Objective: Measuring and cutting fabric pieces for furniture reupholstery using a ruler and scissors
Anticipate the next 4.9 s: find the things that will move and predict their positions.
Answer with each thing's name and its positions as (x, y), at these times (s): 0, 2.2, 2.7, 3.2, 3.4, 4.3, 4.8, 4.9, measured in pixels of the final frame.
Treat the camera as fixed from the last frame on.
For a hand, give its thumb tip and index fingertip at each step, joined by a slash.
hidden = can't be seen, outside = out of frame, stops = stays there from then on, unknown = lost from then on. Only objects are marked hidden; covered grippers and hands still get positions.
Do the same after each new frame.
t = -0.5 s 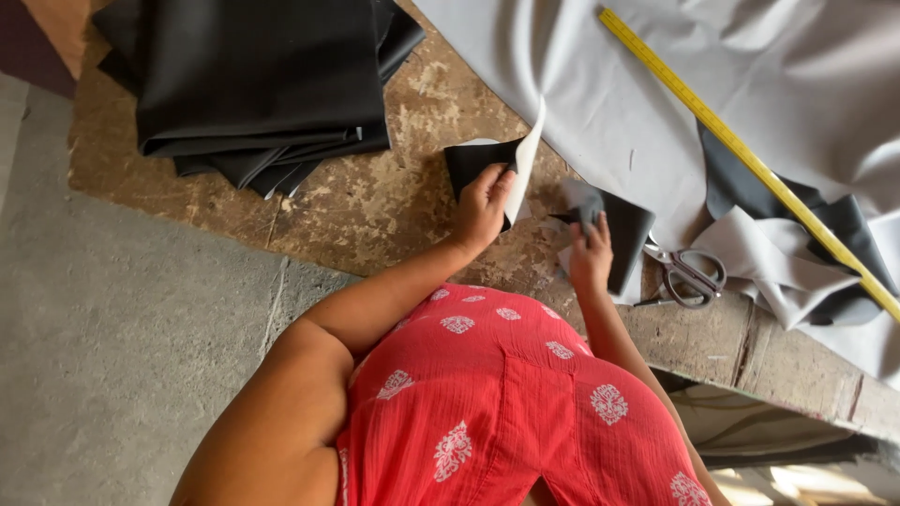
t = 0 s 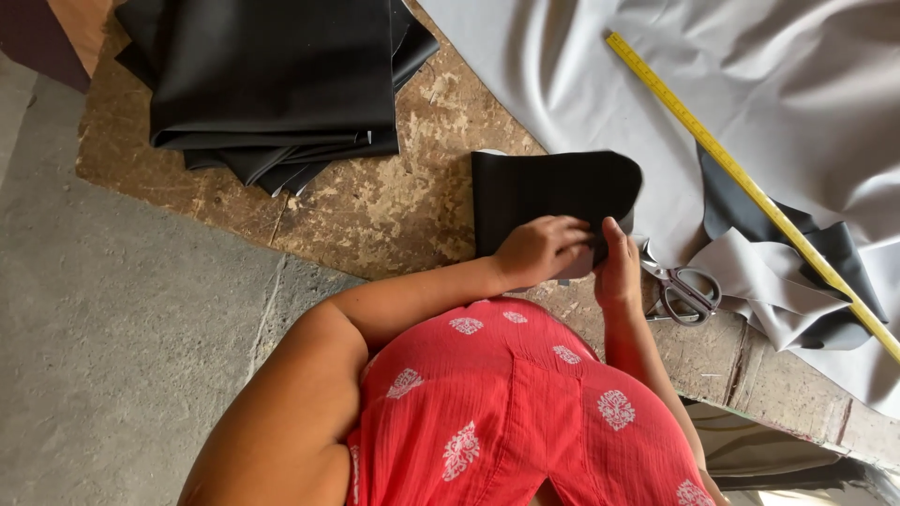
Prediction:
curved black fabric piece: (555, 197) hidden hidden (712, 301) (631, 315) (753, 314) (829, 314) (766, 362)
black fabric sheet with gray backing: (274, 67) (435, 170) (420, 226) (471, 311) (487, 284) (483, 215) (481, 176) (486, 196)
left hand: (589, 248)/(589, 238) (440, 84)/(436, 56) (367, 306)/(400, 305) (418, 361)/(429, 345) (509, 320)/(502, 305) unknown

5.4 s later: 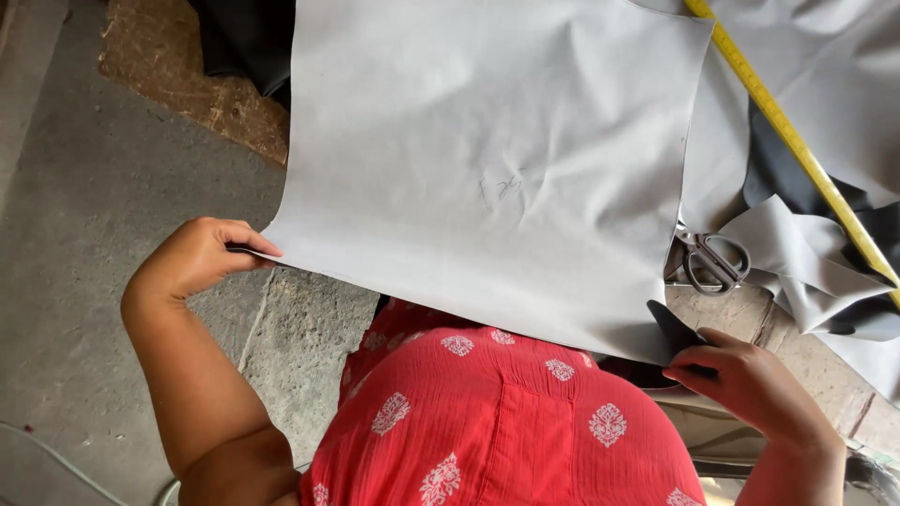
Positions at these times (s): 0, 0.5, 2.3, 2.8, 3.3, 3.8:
curved black fabric piece: (675, 349) (749, 169) hidden hidden (777, 266) (774, 312)
black fabric sheet with gray backing: (485, 169) (520, 76) (607, 85) stops
black fabric sheet with gray backing: (253, 35) (253, 35) (302, 4) outside outside (570, 78)
left hand: (271, 264)/(281, 260) outside (251, 39)/(227, 39) unknown
right hand: (673, 377)/(673, 373) (809, 51)/(826, 40) unknown

